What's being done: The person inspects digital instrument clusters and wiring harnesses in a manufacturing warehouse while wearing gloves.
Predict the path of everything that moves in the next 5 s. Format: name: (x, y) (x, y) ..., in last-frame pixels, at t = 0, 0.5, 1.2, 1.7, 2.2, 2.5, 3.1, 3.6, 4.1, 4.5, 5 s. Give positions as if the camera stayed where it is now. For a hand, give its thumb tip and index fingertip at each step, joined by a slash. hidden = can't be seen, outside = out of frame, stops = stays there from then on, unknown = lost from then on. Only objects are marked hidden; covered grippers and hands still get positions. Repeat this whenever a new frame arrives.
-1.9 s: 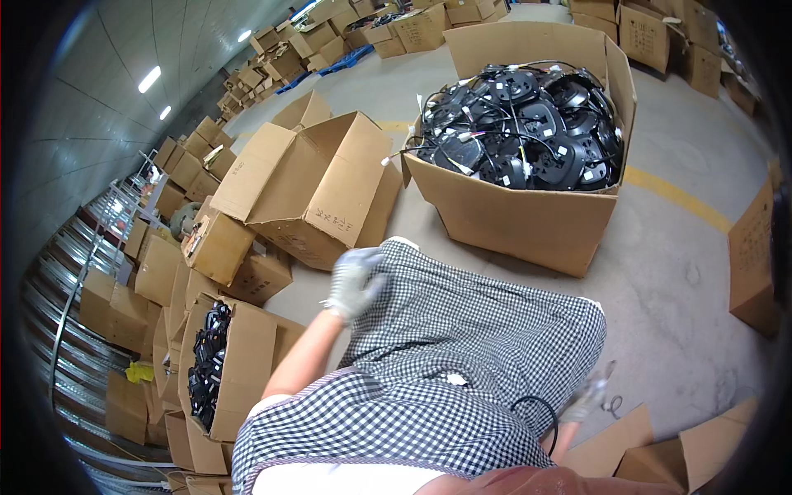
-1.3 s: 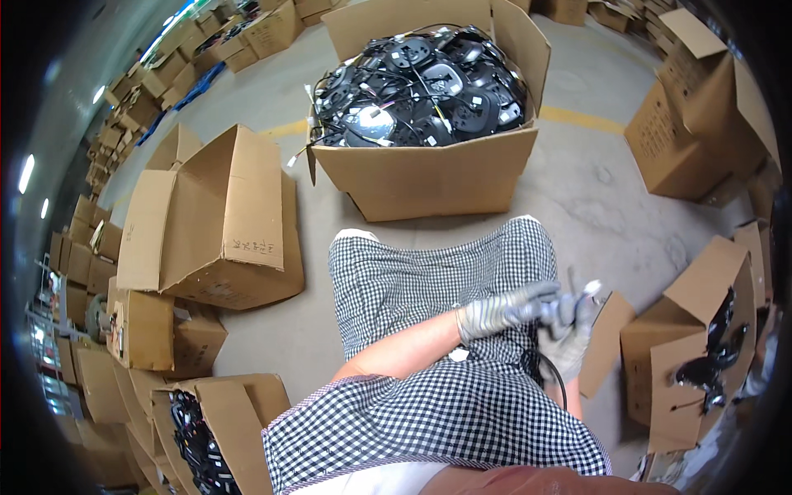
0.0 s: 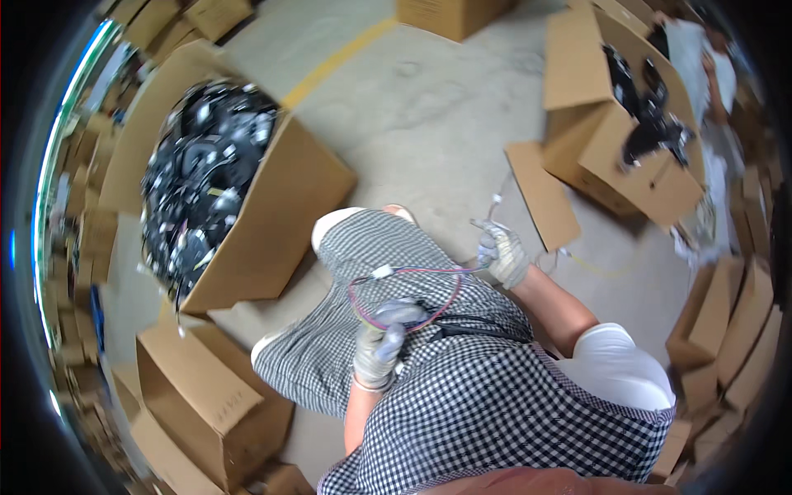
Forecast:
multicolored test wire harness with white connectors: (427, 275) (469, 259) (439, 194) (306, 227) (377, 242) (383, 325) (361, 276) (369, 238) (327, 248) (358, 194) (305, 100)
empty open cardboard box: (208, 402) (208, 402) (208, 402) (208, 402) (208, 402) (208, 402) (208, 402) (208, 402) (208, 402) (193, 394) (210, 378)
left hand: (403, 331)/(418, 314) (393, 294)/(407, 280) (321, 279)/(310, 265) (102, 300)/(84, 294) (146, 302)/(125, 304) (171, 328)/(165, 325) (356, 309)/(349, 284) (315, 303)/(314, 289) (213, 391)/(200, 398) (234, 404)/(230, 412) (266, 409)/(250, 416)
right hand: (488, 222)/(477, 221) (496, 289)/(471, 279) (671, 93)/(668, 84) (667, 117)/(673, 96) (707, 145)/(710, 130) (637, 198)/(634, 200) (376, 265)/(388, 276) (443, 138)/(414, 108) (328, 248)/(319, 236) (354, 175)/(317, 169) (255, 65)/(223, 64)

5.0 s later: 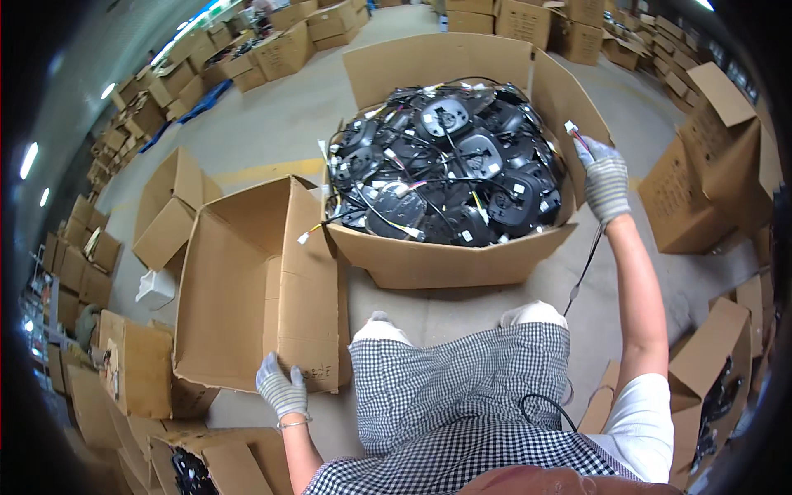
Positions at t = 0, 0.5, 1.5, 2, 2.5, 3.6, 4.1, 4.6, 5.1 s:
multicolored test wire harness with white connectors: (598, 235) (565, 255) (543, 277) stops
left hand: (294, 370)/(272, 360) (393, 315)/(383, 289) (461, 269)/(442, 261) stops
right hand: (593, 165)/(580, 134) (601, 202)/(597, 199) (562, 203)/(566, 199) stops

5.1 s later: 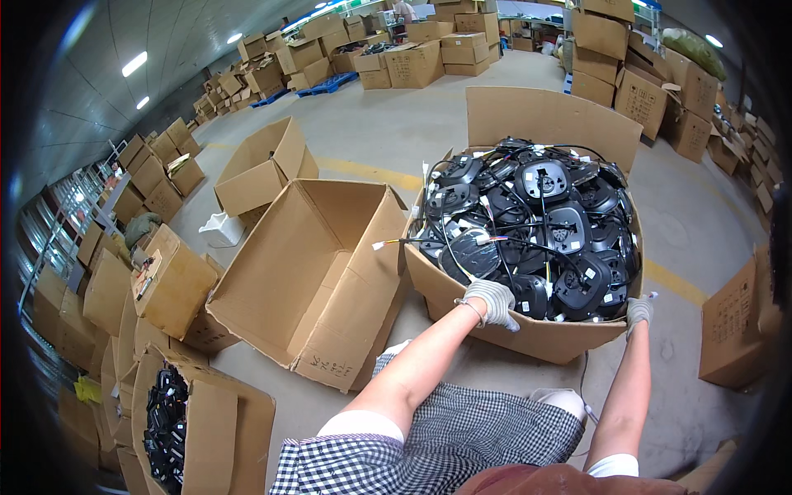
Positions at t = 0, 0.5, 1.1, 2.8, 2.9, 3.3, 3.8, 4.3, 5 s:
left hand: (513, 328)/(498, 313) (513, 329)/(499, 314) (515, 329)/(498, 314) (496, 267)/(488, 254) (497, 271)/(490, 260) (497, 277)/(490, 277) stops

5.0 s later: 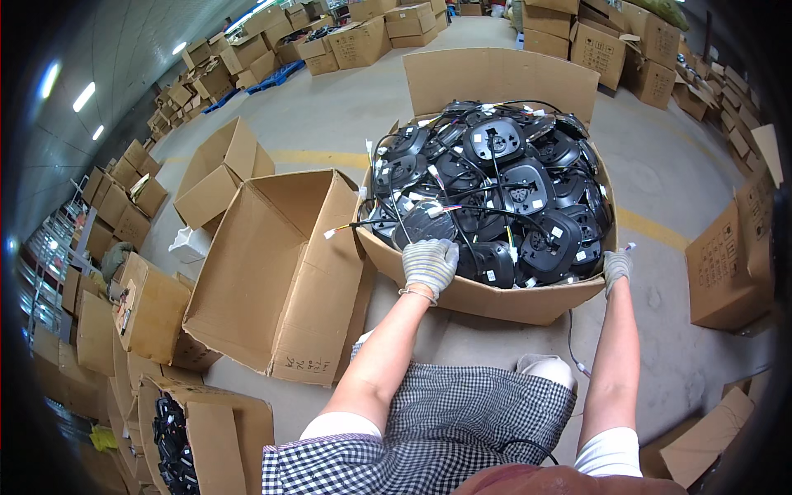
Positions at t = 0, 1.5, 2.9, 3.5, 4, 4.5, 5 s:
right hand: (606, 253)/(613, 253) (604, 254)/(610, 254) (607, 233)/(613, 237) (608, 238)/(620, 240) stops

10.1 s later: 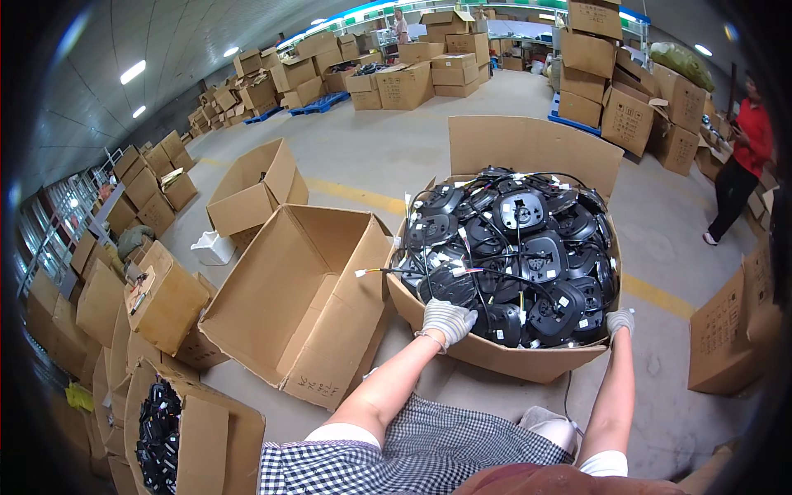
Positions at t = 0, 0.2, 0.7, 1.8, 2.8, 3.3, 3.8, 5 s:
multicolored test wire harness with white connectors: (567, 392) (566, 393) (570, 384) (571, 387) (625, 316) (629, 321) hidden (665, 324)
cardboard box full of black instrument clusters: (506, 257) (508, 257) (508, 255) (510, 255) (514, 244) (514, 250) (518, 251) (525, 261)
left hand: (474, 314)/(461, 321) (475, 310)/(462, 318) (475, 315)/(458, 323) (467, 326)/(446, 333) (474, 347)/(465, 347) (480, 353)/(469, 350) (492, 356)/(476, 361) (498, 374)/(494, 355)
right hand: (610, 314)/(616, 316) (613, 314)/(616, 316) (610, 315)/(616, 315) (606, 317)/(616, 317) (609, 313)/(619, 320) (608, 327)/(615, 321) (611, 345)/(627, 331) (704, 317)/(706, 311)

